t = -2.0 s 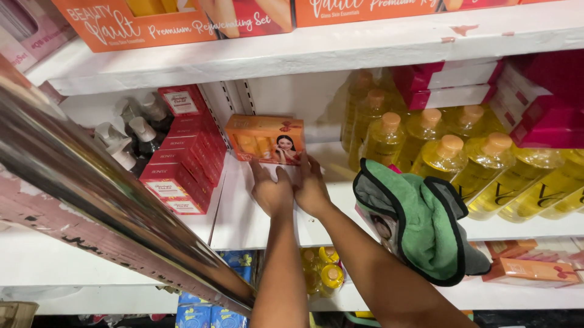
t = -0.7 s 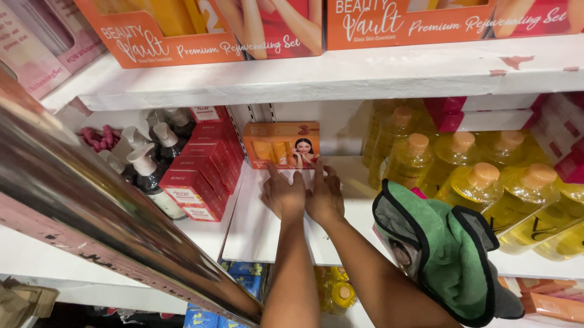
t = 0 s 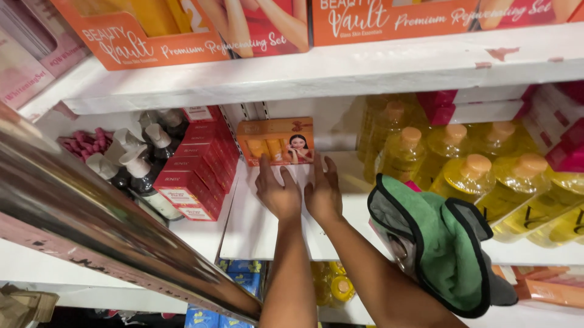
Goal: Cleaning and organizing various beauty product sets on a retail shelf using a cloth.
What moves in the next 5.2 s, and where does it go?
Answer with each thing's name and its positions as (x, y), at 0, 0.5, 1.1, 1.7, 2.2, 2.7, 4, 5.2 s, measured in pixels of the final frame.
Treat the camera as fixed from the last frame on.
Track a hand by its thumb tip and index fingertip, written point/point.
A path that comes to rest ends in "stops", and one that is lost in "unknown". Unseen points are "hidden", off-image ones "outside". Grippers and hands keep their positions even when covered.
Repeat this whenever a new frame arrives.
left hand: (283, 168)/(263, 155) (303, 181)/(304, 161) (310, 183)/(298, 159) (339, 197)/(329, 166) (481, 246)/(482, 195) outside outside outside
right hand: (309, 185)/(320, 153) (316, 190)/(320, 159) (312, 188)/(316, 162) (360, 219)/(350, 166) (507, 272)/(535, 219) outside outside (573, 275)/(575, 256)

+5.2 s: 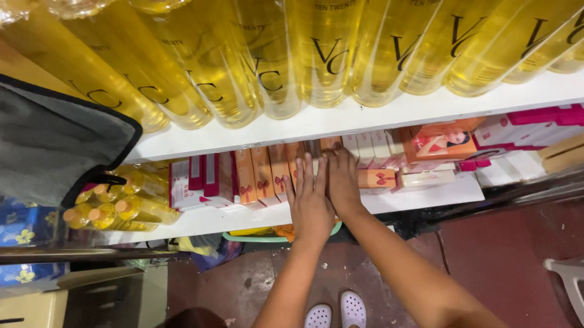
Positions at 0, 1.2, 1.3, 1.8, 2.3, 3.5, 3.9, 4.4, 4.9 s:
orange Beauty Vault set box: (313, 155) (353, 231) (360, 240) (308, 233) (167, 258) outside outside outside outside
green and grey cloth: (55, 146) (55, 146) (55, 146) (55, 146) (55, 146) (55, 146) (16, 139) (3, 63) outside
left hand: (318, 195)/(321, 157) (289, 194)/(293, 190) (283, 194)/(303, 203) (299, 247)/(321, 211) (19, 242)/(104, 227) outside outside outside outside
right hand: (325, 167)/(328, 149) (427, 214)/(418, 193) (452, 235)/(432, 196) (370, 206)/(336, 183) (215, 190)/(214, 167) outside outside outside outside

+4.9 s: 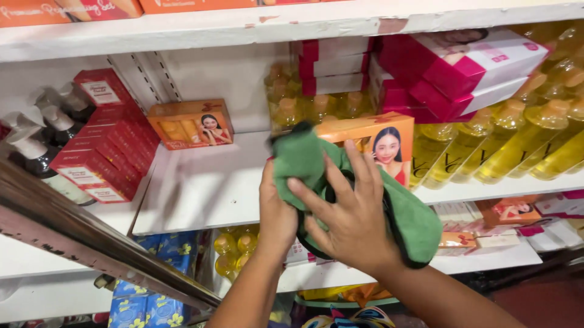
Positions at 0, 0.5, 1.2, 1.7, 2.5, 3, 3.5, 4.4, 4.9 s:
orange Beauty Vault set box: (351, 150) (330, 164) (295, 156) (301, 147) (291, 144) (329, 148) (281, 156) (197, 142) (204, 148)
green and grey cloth: (351, 191) (377, 163) (369, 157) (375, 171) (349, 175) (384, 159) (363, 162) (307, 159) (286, 177)
left hand: (295, 170)/(300, 157) (287, 163)/(293, 172) (223, 151)/(253, 137) (236, 155)/(268, 141) (231, 176)/(261, 156) (255, 192)/(268, 153) (250, 159)/(281, 148) (180, 162)/(181, 149) (212, 174)/(177, 160)
right hand: (310, 210)/(308, 171) (361, 180)/(365, 142) (387, 137)/(401, 105) (395, 123)/(387, 93) (384, 150)/(373, 123) (379, 156)/(410, 106) (358, 171)/(370, 118) (316, 171)/(324, 123) (272, 158)/(277, 109)

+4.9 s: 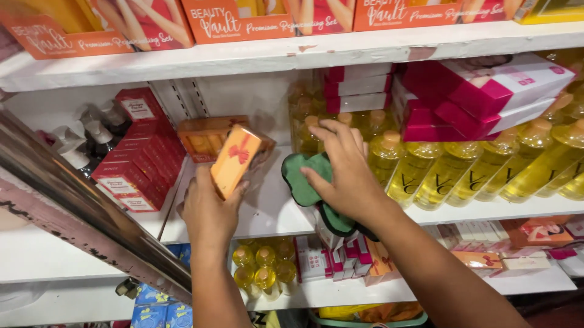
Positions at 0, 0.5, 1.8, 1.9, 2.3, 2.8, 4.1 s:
orange Beauty Vault set box: (239, 160) (234, 189) (218, 160) (218, 159) (218, 156) (215, 157) (213, 156)
green and grey cloth: (318, 191) (345, 210) stops
left hand: (245, 185)/(214, 171) (236, 204)/(229, 182) (219, 182)/(193, 171) (219, 183)/(193, 170) (223, 183)/(195, 168) (219, 183)/(197, 168) (257, 207)/(244, 175)
right hand: (306, 172)/(314, 126) (247, 203)/(275, 164) (249, 186)/(252, 159) (249, 184)/(252, 157) (249, 184)/(255, 155) (248, 187)/(249, 162) (266, 233)/(252, 186)

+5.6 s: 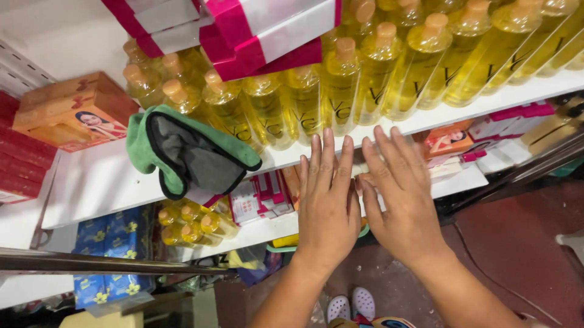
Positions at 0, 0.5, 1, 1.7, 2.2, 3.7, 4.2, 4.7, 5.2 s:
orange Beauty Vault set box: (445, 138) (445, 138) (445, 138) (460, 144) (456, 149) (431, 198) (353, 212) (298, 196) (259, 168)
left hand: (353, 187)/(349, 137) (359, 178)/(351, 132) (471, 164)/(468, 130) (469, 155)/(464, 131) (467, 160)/(454, 133) (400, 187)/(399, 189) (295, 229)/(312, 213) (217, 220)/(235, 198) (175, 164)/(190, 148)
right hand: (363, 184)/(366, 140) (367, 169)/(377, 124) (487, 156)/(499, 121) (474, 162)/(484, 132) (473, 163)/(484, 135) (481, 163)/(471, 152) (417, 196)/(404, 165) (348, 183)/(340, 154) (304, 145)/(301, 114)

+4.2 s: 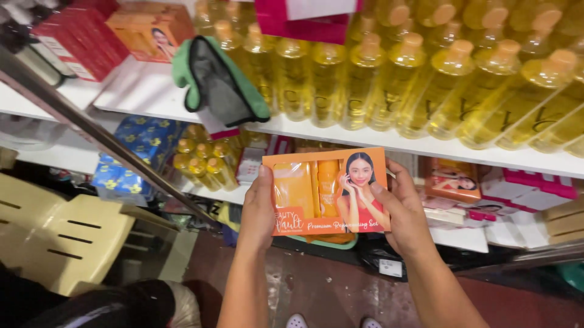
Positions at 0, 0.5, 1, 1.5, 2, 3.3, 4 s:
orange Beauty Vault set box: (326, 192) (282, 157) (261, 120) (221, 76) (160, 47) (254, 97) (264, 122)
green and grey cloth: (217, 82) (217, 82) (217, 82) (217, 82) (217, 82) (273, 109) (290, 105)
left hand: (262, 170)/(286, 171) (204, 131)/(229, 129) (193, 79)/(212, 77) (134, 21)/(170, 30) (57, 9)/(105, 13) (190, 68)/(208, 81) (234, 96)/(232, 83)
right hand: (375, 186)/(378, 160) (319, 149)/(324, 125) (298, 106)/(308, 82) (272, 81)/(271, 64) (181, 79)/(209, 29) (227, 113)/(225, 74) (268, 95)/(254, 62)

